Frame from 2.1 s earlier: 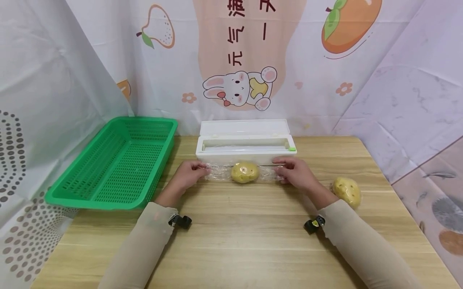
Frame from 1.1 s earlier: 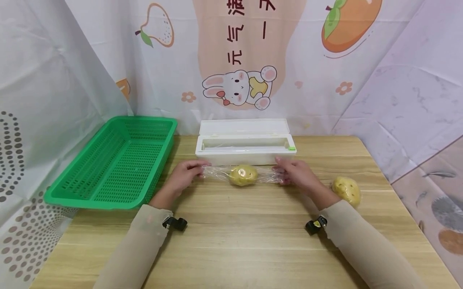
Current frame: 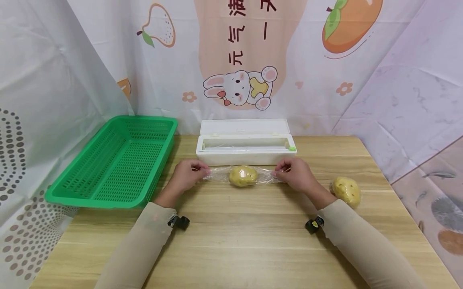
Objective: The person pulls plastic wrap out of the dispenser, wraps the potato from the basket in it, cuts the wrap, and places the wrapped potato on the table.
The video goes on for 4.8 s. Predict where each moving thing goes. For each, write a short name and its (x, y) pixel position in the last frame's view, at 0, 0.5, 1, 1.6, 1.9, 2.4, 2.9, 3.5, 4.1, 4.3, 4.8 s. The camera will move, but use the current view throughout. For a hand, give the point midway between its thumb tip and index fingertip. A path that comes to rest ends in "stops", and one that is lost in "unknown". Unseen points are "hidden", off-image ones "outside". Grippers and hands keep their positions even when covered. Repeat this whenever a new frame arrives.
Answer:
yellow potato in clear plastic wrap: (243, 177) (244, 179) (245, 186) (239, 195) (237, 199) (238, 203) (244, 202) (246, 200) (249, 200) (249, 201) (245, 200)
left hand: (206, 172) (205, 171) (206, 172) (211, 167) (220, 163) (234, 159) (236, 164) (228, 167) (242, 187) (241, 188) (237, 190)
right hand: (275, 174) (278, 179) (280, 189) (272, 219) (262, 235) (244, 250) (249, 248) (253, 238) (256, 234) (258, 235) (254, 237)

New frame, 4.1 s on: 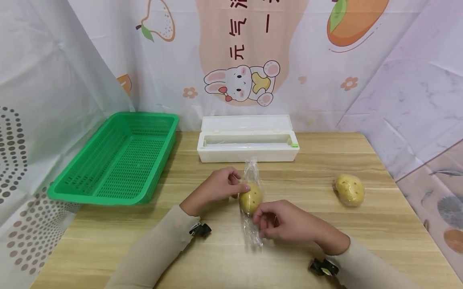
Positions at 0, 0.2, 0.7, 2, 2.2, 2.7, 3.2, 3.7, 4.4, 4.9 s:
left hand: (243, 184) (242, 186) (238, 188) (238, 191) (238, 192) (241, 193) (241, 193) (240, 193) (240, 192) (242, 197)
right hand: (257, 233) (259, 233) (255, 236) (251, 232) (252, 232) (249, 230) (248, 219) (251, 207) (253, 202) (254, 199)

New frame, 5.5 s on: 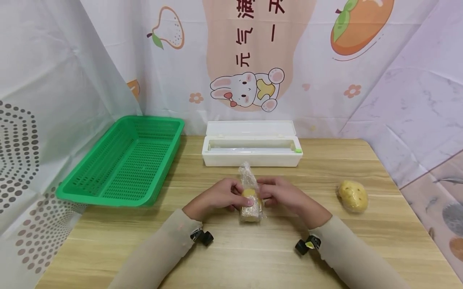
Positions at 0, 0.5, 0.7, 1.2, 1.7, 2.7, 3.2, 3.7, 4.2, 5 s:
yellow potato in clear plastic wrap: (251, 205) (251, 205) (251, 205) (251, 204) (251, 204) (250, 207) (250, 207) (251, 208) (250, 203) (251, 193)
left hand: (246, 201) (247, 200) (246, 200) (245, 197) (247, 196) (250, 194) (249, 196) (248, 199) (244, 192) (242, 186)
right hand: (255, 187) (252, 179) (252, 177) (252, 176) (255, 185) (254, 203) (254, 198) (253, 201) (258, 194) (255, 189)

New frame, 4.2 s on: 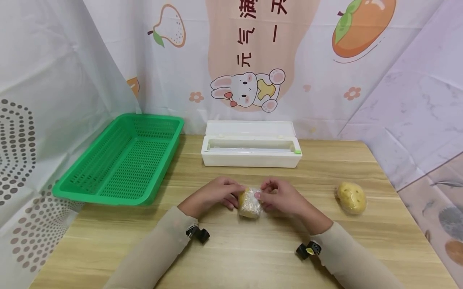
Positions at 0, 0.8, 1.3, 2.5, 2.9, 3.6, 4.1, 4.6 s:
yellow potato in clear plastic wrap: (250, 203) (250, 194) (251, 194) (251, 198) (252, 198) (252, 198) (257, 197) (269, 194)
left hand: (243, 192) (242, 186) (241, 181) (243, 194) (244, 195) (244, 195) (249, 194) (260, 193)
right hand: (257, 195) (255, 190) (253, 193) (257, 194) (259, 194) (259, 196) (265, 201) (262, 231)

